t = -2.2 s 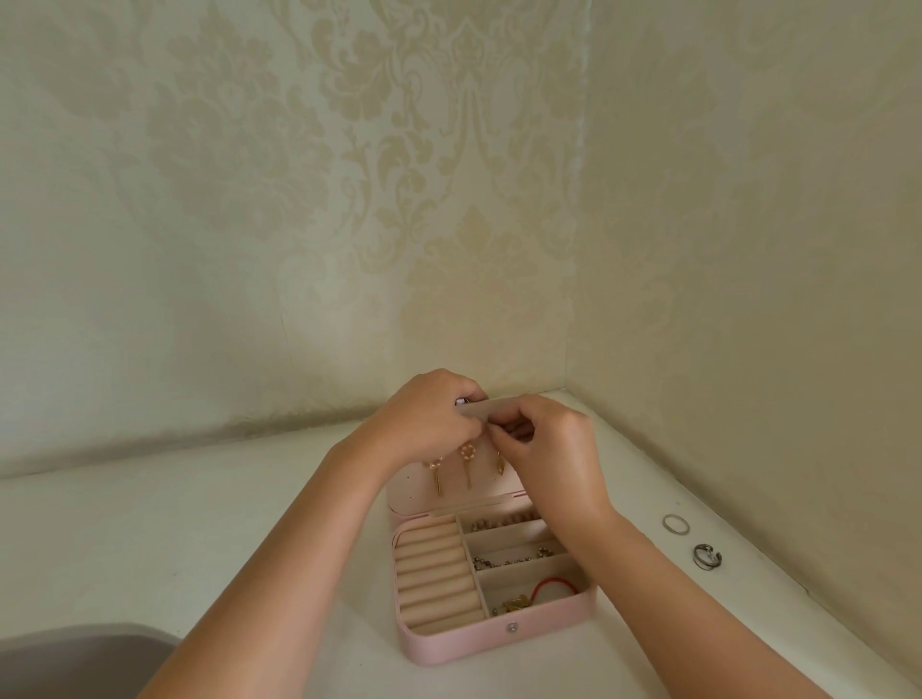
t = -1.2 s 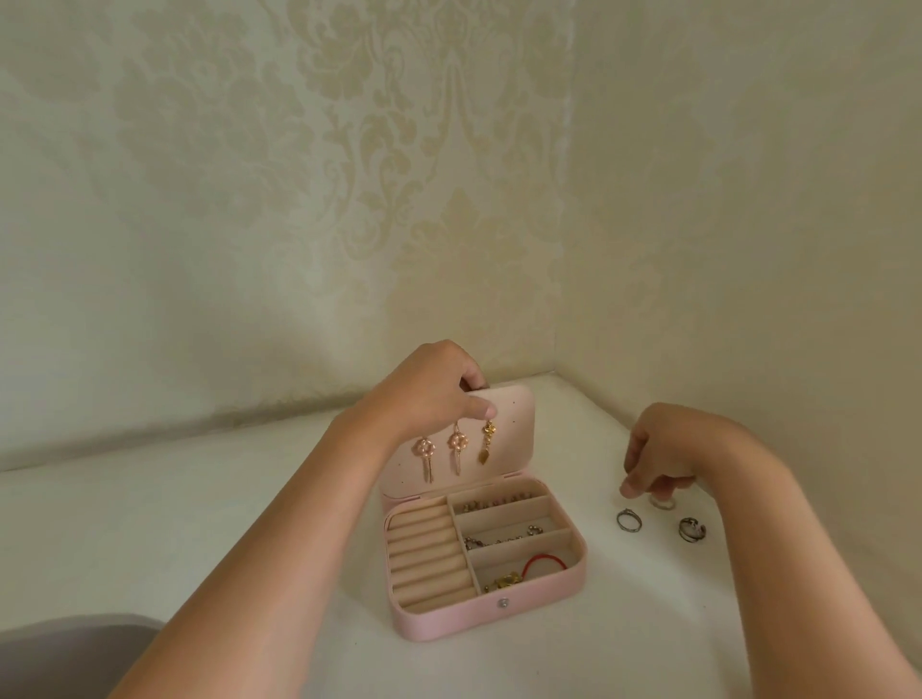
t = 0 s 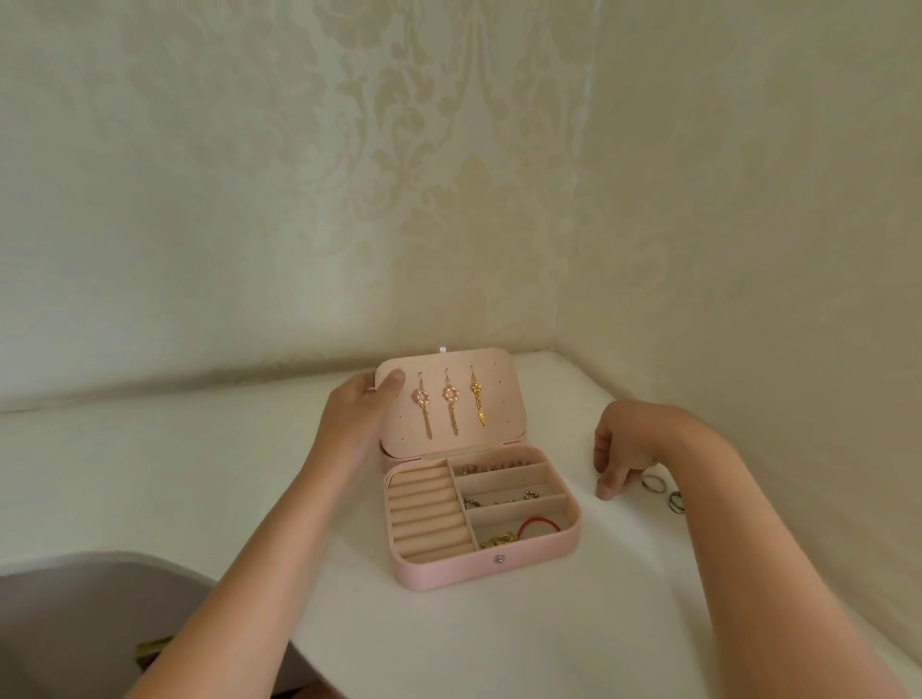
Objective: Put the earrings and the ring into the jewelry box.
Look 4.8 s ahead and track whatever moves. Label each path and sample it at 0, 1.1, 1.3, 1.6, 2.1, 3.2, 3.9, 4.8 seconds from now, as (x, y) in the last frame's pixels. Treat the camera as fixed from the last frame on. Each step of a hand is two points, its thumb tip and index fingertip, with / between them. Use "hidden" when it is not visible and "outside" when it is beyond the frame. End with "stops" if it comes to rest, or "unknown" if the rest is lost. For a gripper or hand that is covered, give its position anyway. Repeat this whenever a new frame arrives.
silver ring with stone: (602, 491) (399, 472) (397, 473) (396, 476) stops
thin band ring: (653, 483) (653, 483) (653, 483) (653, 483) (653, 483) (630, 486) (637, 483) (437, 481)
left hand: (396, 373)/(406, 393) (393, 476)/(418, 431) (390, 478)/(417, 430) (385, 477)/(417, 430) (401, 469)/(419, 425) (410, 478)/(417, 430) (406, 468)/(414, 428) (399, 468)/(417, 427)
right hand: (604, 501)/(602, 479) (401, 468)/(405, 462) (401, 471)/(401, 465) (397, 470)/(391, 470) (431, 464)/(406, 447) (631, 499)/(626, 483) (640, 501)/(639, 479) (439, 483)/(431, 474)

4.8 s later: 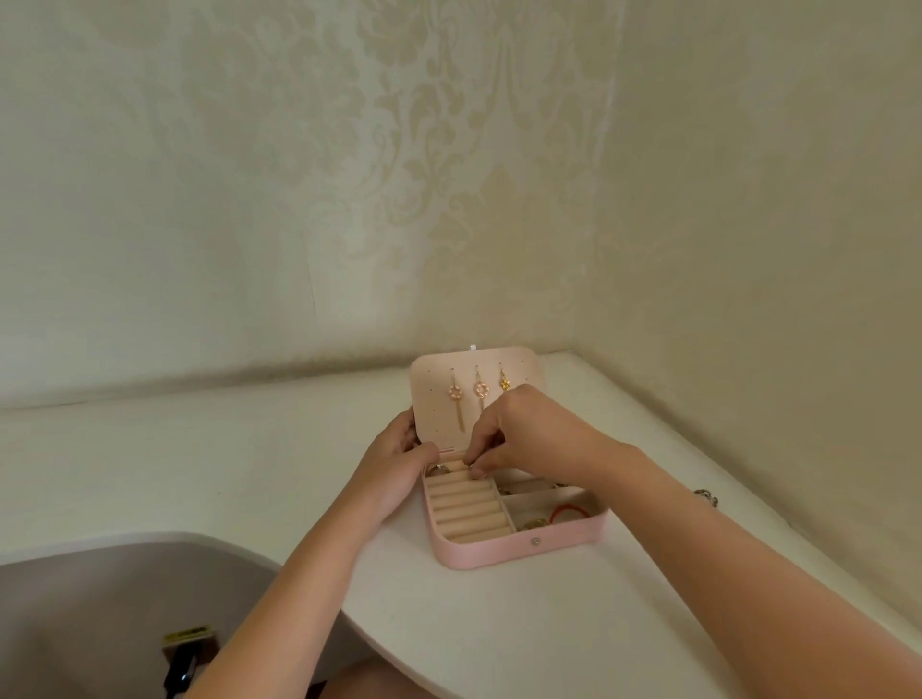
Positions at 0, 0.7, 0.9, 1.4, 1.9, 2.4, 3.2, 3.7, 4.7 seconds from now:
dark silver layered ring: (706, 497) (706, 497) (706, 497) (706, 497) (659, 479) (509, 438) (448, 462) (455, 432) (483, 420)
left hand: (435, 458)/(451, 420) (435, 462)/(452, 421) (429, 457)/(453, 419) (432, 456)/(446, 420) (434, 458)/(446, 420) (435, 457)/(447, 420) (434, 450)/(431, 400) (454, 426)/(457, 422) (490, 415)/(492, 412)
right hand: (475, 472)/(466, 463) (472, 476)/(462, 472) (472, 475)/(459, 475) (677, 493)/(661, 466) (664, 498)/(662, 476) (516, 453)/(510, 437) (452, 466)/(437, 456) (455, 422)/(441, 417) (485, 410)/(475, 405)

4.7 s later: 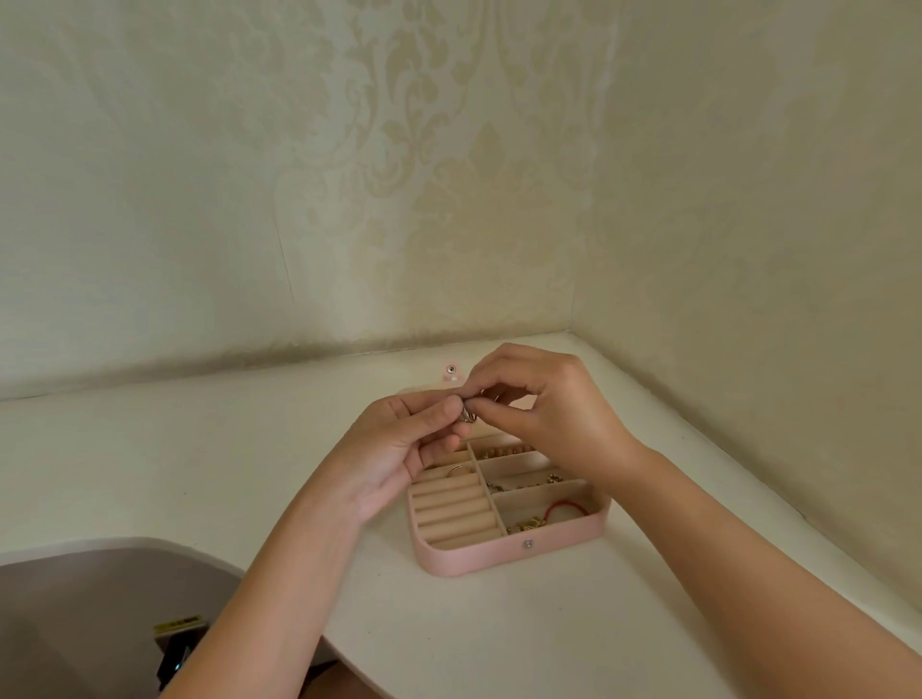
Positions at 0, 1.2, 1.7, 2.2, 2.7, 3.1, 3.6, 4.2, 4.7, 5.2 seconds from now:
dark silver layered ring: (468, 412) (471, 462) (470, 481) (466, 490) (461, 493) (458, 497) (460, 498) (461, 502) (460, 499) (450, 499)
left hand: (474, 409)/(479, 403) (435, 484)/(443, 482) (426, 478)/(437, 472) (388, 473)/(417, 468) (378, 499)/(432, 487) (380, 500)/(433, 490) (426, 484)/(435, 478) (429, 477)/(428, 477) (439, 476)/(429, 489) (397, 402)/(397, 442)
right hand: (471, 400)/(460, 395) (473, 470)/(464, 458) (476, 491)/(461, 475) (473, 498)/(456, 481) (463, 498)/(451, 486) (463, 501)/(449, 491) (465, 494)/(450, 492) (477, 499)/(449, 501) (478, 504)/(451, 501) (577, 445)/(573, 465)

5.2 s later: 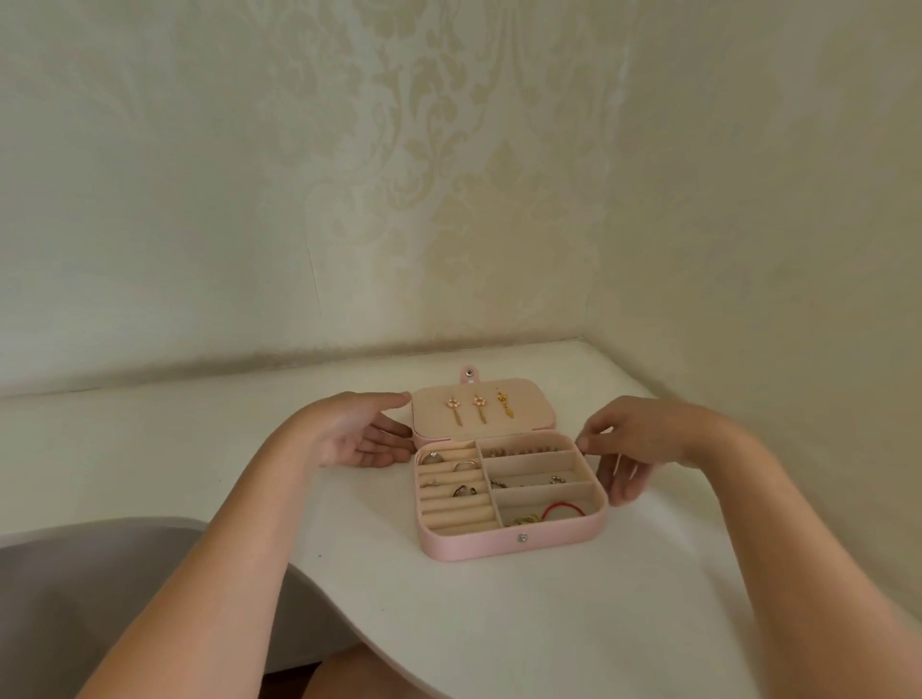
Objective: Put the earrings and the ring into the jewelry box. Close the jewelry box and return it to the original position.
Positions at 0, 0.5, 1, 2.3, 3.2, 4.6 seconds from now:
pink jewelry box: (501, 478) (496, 462) (500, 463) (519, 514) (539, 361) (554, 346)
left hand: (413, 402)/(412, 440) (416, 419)/(424, 423) (409, 425)/(415, 384) (528, 574)/(522, 417) (492, 401)/(458, 325) (415, 432)/(407, 406)
right hand: (583, 447)/(579, 466) (553, 399)/(561, 409) (532, 376)/(553, 303) (582, 542)/(527, 483) (581, 358)/(582, 387) (553, 335)/(556, 330)

